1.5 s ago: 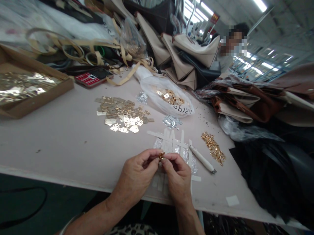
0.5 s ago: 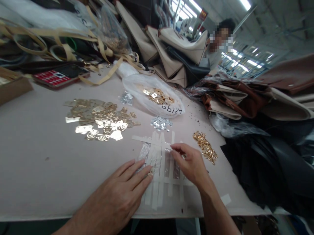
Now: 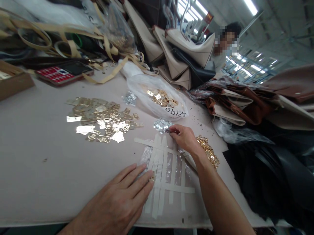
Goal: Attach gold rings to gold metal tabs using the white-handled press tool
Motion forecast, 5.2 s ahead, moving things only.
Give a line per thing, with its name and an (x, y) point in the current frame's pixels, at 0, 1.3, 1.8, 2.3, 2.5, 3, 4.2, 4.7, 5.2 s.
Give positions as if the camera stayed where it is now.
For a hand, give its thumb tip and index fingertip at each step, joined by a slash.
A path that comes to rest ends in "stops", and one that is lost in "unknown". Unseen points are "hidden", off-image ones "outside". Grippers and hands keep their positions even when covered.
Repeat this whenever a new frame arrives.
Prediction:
white-handled press tool: (190, 161) (190, 161) (198, 159) (172, 178) (170, 176) (167, 182) (178, 183) (186, 205) (179, 191)
gold metal tab: (152, 179) (151, 179) (153, 180) (153, 181) (152, 179) (150, 179) (151, 178) (152, 183) (154, 189)
left hand: (149, 199)/(157, 183) (146, 201)/(153, 188) (145, 202)/(155, 186) (147, 200)/(155, 186) (147, 199)/(155, 186) (146, 202)/(154, 190) (143, 201)/(148, 194) (152, 182)/(155, 183) (148, 212)/(154, 206)
right hand: (172, 134)/(167, 131) (165, 182)/(156, 183) (196, 162)/(197, 153) (203, 158)/(194, 169) (199, 156)/(193, 165) (196, 167)/(184, 180) (202, 181)/(189, 198) (205, 186)/(201, 209) (216, 172)/(208, 184)

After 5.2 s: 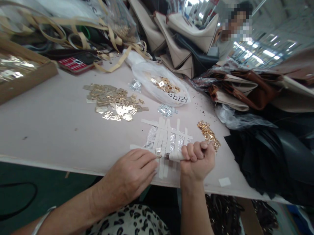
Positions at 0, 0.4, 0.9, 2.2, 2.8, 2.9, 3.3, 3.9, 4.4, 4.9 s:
white-handled press tool: (180, 156) (173, 149) (164, 143) (169, 135) (192, 139) (196, 142) (204, 151) stops
gold metal tab: hidden hidden hidden hidden hidden hidden hidden (124, 112) (140, 133) (147, 140)
small gold ring: hidden hidden hidden hidden hidden hidden hidden hidden (180, 134) (162, 144)
left hand: (154, 169)/(159, 167) (154, 167)/(160, 161) (154, 168)/(159, 161) (145, 163)/(151, 165) (138, 144)/(145, 143) (128, 127)/(136, 125) (123, 122)/(135, 122) (121, 111)/(128, 108) (145, 127)/(141, 123) unknown
right hand: (211, 140)/(203, 150) (197, 134)/(193, 142) (193, 126)/(187, 136) (163, 141)/(163, 143) (187, 138)/(189, 134) (190, 142)/(191, 138) (206, 134)/(203, 132) (199, 125)/(197, 127) (182, 134)/(183, 137) (164, 143)/(161, 143)

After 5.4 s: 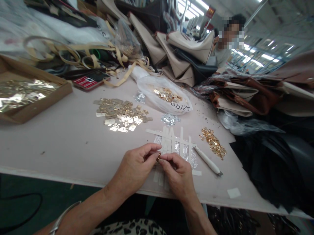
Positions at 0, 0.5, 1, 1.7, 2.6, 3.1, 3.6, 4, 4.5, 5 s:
white-handled press tool: (208, 161) (208, 161) (208, 161) (208, 161) (208, 161) (208, 161) (208, 161) (209, 156) (210, 150) (178, 163)
gold metal tab: (158, 157) (161, 157) (163, 157) hidden (160, 161) stops
left hand: (158, 153)/(160, 149) (161, 161)/(169, 159) (160, 167)/(168, 163) (157, 171)/(165, 166) (156, 173)/(163, 169) stops
right hand: (161, 160)/(157, 161) (167, 161)/(164, 158) (176, 133)/(173, 132) (171, 125)/(169, 126) (169, 150)/(167, 149) (165, 161)/(162, 161) (167, 157)/(160, 160) (174, 151)/(170, 148) (209, 152)/(209, 146) (209, 146)/(202, 154)

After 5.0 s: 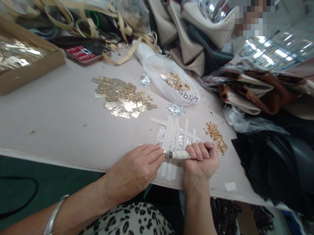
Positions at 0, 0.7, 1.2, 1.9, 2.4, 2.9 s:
white-handled press tool: (183, 155) (179, 149) (180, 149) (179, 150) (204, 166) (187, 162)
gold metal tab: (165, 153) (164, 151) (164, 152) (163, 152) (166, 156) (168, 160)
left hand: (160, 164)/(166, 159) (160, 165)/(167, 158) (160, 165)/(167, 157) (158, 163)/(163, 163) (166, 155)/(165, 158) (162, 178)/(169, 172)
right hand: (217, 141)/(210, 149) (215, 137)/(203, 147) (215, 139)/(203, 149) (201, 134)/(193, 150) (238, 153)/(226, 167) (221, 147)/(215, 156)

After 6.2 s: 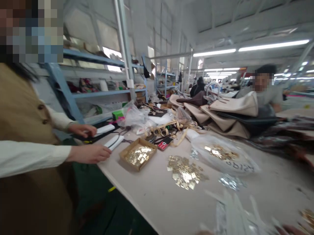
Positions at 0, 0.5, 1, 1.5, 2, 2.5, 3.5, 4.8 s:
gold metal tab: hidden hidden hidden hidden (195, 185) (207, 207) hidden hidden
left hand: (156, 186)/(158, 175) (189, 191)/(189, 189) (194, 187)/(194, 190) (191, 182)/(193, 181) (190, 184)/(195, 183) (204, 206)/(205, 210) (214, 215)/(216, 220) unknown

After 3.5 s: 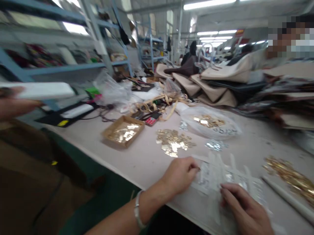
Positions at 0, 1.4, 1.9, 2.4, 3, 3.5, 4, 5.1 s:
small silver washer: hidden hidden hidden (212, 144) (219, 154) (217, 192) stops
right hand: (223, 194)/(221, 194) (222, 198)/(214, 187) (231, 157)/(226, 153) (215, 147)/(210, 144) (219, 158)/(217, 154) (222, 199)/(217, 194) (223, 197)/(214, 196) (225, 200)/(216, 198)

